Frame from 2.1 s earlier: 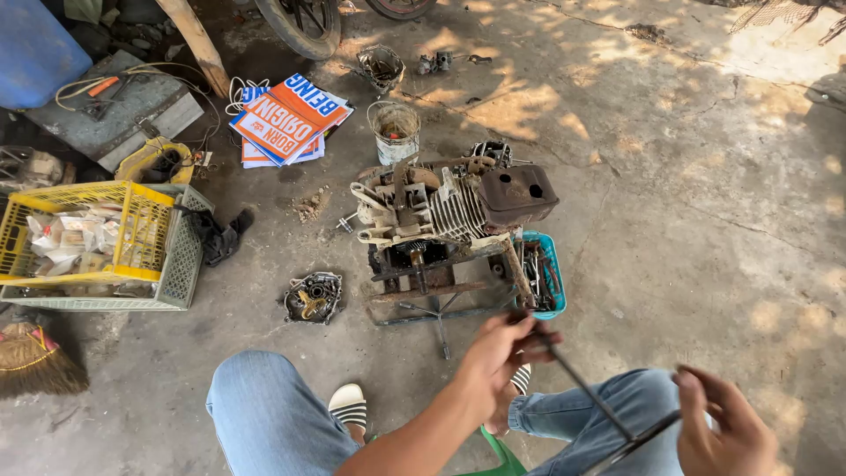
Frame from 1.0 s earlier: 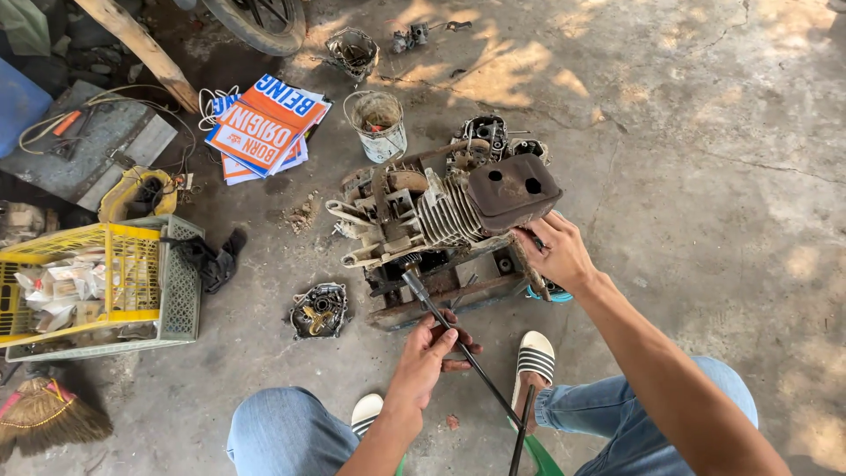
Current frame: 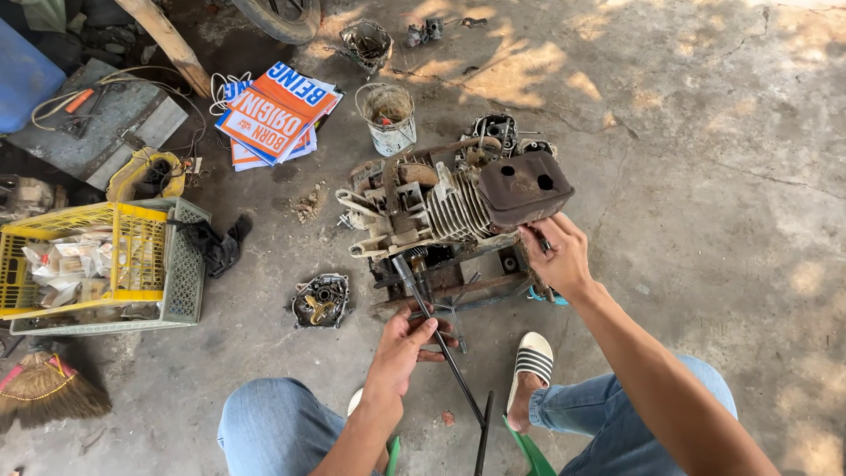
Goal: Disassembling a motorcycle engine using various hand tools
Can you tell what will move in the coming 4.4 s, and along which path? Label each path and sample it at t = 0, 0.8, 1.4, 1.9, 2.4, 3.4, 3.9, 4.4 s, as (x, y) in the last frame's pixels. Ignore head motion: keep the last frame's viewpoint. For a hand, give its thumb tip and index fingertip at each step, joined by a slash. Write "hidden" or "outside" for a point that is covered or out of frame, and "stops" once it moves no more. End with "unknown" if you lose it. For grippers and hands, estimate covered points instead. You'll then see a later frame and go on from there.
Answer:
black T-handle socket wrench: (446, 350) (443, 345) (446, 345) (445, 344) (444, 345) (417, 340) (410, 347) (410, 343)
left hand: (434, 324)/(433, 313) (434, 318)/(433, 305) (439, 322)/(439, 308) (437, 321)/(438, 308) (436, 319)/(437, 309) (403, 313)/(402, 301) (396, 320)/(395, 310) (397, 318)/(396, 306)
right hand: (526, 229)/(525, 223) (532, 231)/(532, 222) (532, 230)/(536, 224) (523, 227)/(536, 221) (525, 224)/(531, 220) (532, 288)/(537, 281) (450, 289)/(448, 283) (452, 283)/(450, 277)

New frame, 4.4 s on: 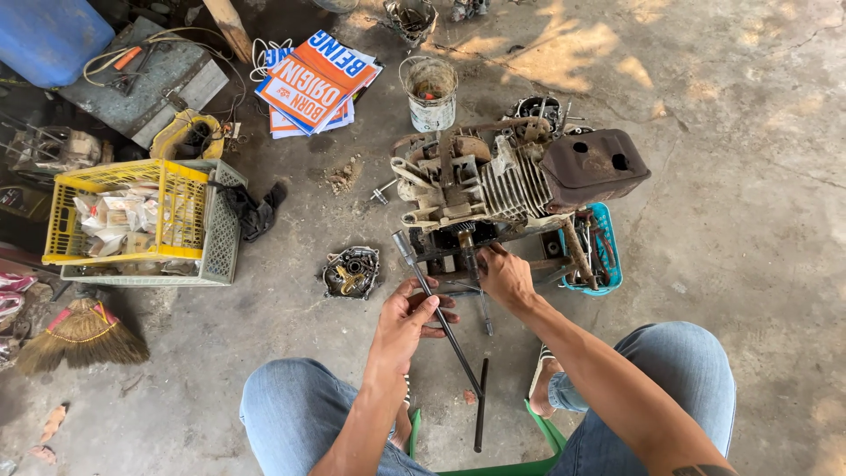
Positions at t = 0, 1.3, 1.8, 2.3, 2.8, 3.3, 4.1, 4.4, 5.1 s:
black T-handle socket wrench: (444, 324) (450, 301) (445, 305) (443, 305) stops
rusty brown muffler: (594, 167) (594, 167) (591, 179) (591, 178) (589, 181) (592, 187) (588, 190) (589, 186) (579, 180)
right hand: (483, 269)/(482, 263) (505, 289)/(522, 291) (563, 213)/(575, 199) (567, 211)/(578, 198) (564, 212)/(578, 199) (562, 214)/(571, 215) (565, 207)/(573, 207) (565, 205)/(572, 210) (563, 209)/(576, 203)

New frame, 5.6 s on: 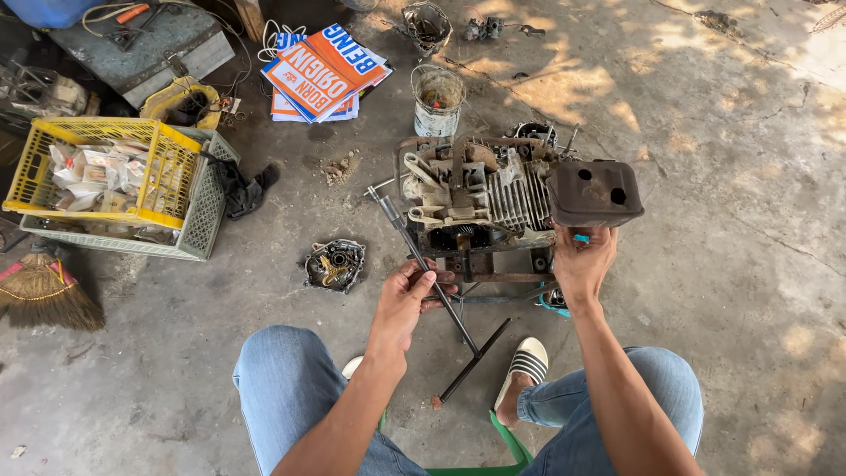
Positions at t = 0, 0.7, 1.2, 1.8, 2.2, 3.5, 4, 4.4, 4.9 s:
right hand: (558, 218)/(572, 212) (561, 214)/(575, 216) (567, 230)/(573, 216) (577, 224)/(578, 218) (577, 224)/(578, 218) (562, 213)/(573, 208) (563, 224)/(572, 216) stops

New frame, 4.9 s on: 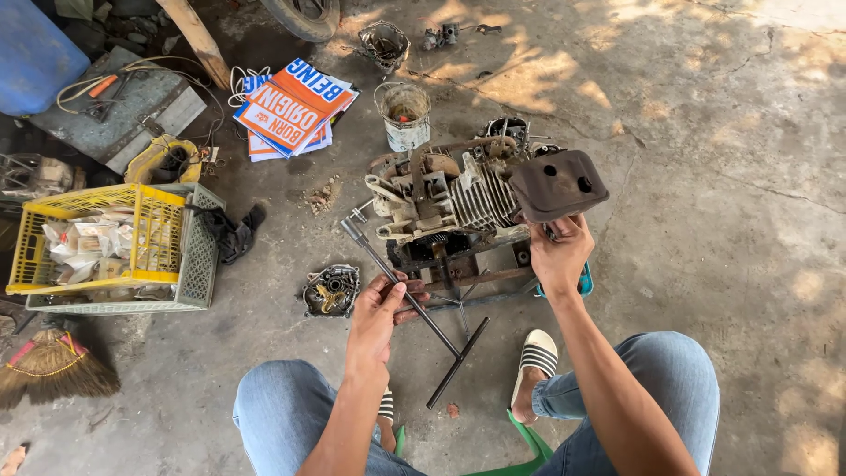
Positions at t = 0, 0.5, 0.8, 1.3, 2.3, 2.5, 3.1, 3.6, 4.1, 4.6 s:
black T-handle socket wrench: (410, 299) (409, 298) (404, 296) (404, 298) (313, 302) (339, 318) (443, 347) (440, 339) (462, 326) (468, 277)
rusty brown muffler: (558, 185) (564, 188) (609, 176) (646, 163) (571, 209) (493, 210) (446, 292) (440, 284) (436, 288) (424, 293)
left hand: (399, 283)/(403, 279) (399, 282)/(402, 277) (397, 280)/(400, 275) (394, 282)/(398, 277) (297, 298)/(301, 281) (325, 307)/(331, 299) (417, 288)/(435, 294) (412, 283)/(416, 299) (390, 285)/(421, 269) (389, 289)/(434, 270)
right hand: (529, 216)/(533, 204) (533, 218)/(544, 210) (561, 222)/(567, 213) (624, 212)/(610, 203) (551, 233)/(539, 223) (499, 254)/(492, 242) (465, 302)/(469, 298) (485, 322)/(463, 351) (473, 361)/(469, 344) (495, 347)/(495, 329)

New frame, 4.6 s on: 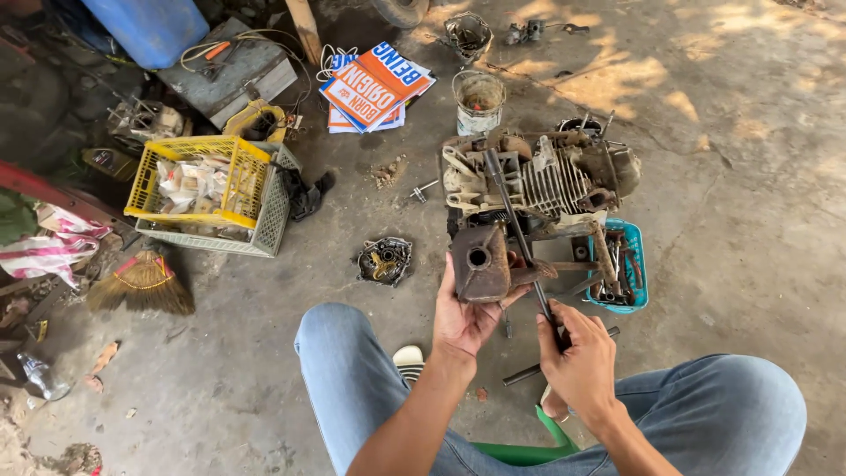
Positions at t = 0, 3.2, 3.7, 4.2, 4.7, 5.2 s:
black T-handle socket wrench: (526, 254) hidden hidden (743, 219) (733, 190) (748, 189)
rusty brown muffler: (481, 263) (384, 295) stops
left hand: (449, 254)/(494, 243) (394, 310)/(372, 303) (396, 314)/(373, 308) (349, 264)/(329, 258) (521, 192)/(517, 176) (610, 209)/(623, 177)

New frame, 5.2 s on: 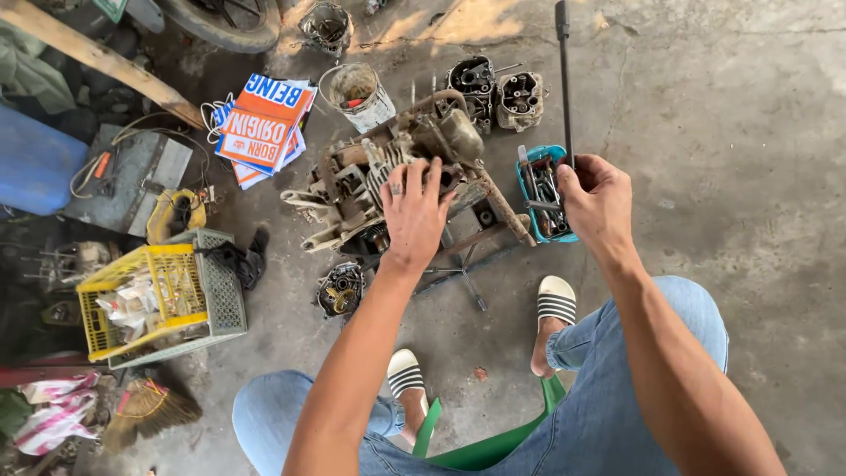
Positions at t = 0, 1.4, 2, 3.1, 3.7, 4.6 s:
black T-handle socket wrench: (567, 112) (569, 126) (566, 130) (555, 137) (550, 149) (523, 180)
finned engine on rusty frame: (394, 192) (387, 189) (393, 196) (414, 196) (414, 198) (418, 192)
left hand: (454, 191)/(440, 161) (422, 177)/(346, 159) (423, 181)/(359, 166) (353, 290)/(366, 293) (353, 287)/(371, 293) (370, 291)/(385, 287)
right hand: (562, 171)/(559, 167) (561, 176)/(556, 172) (563, 172)/(560, 172) (563, 180)/(557, 189) (538, 178)/(541, 202) (516, 199)/(522, 207)

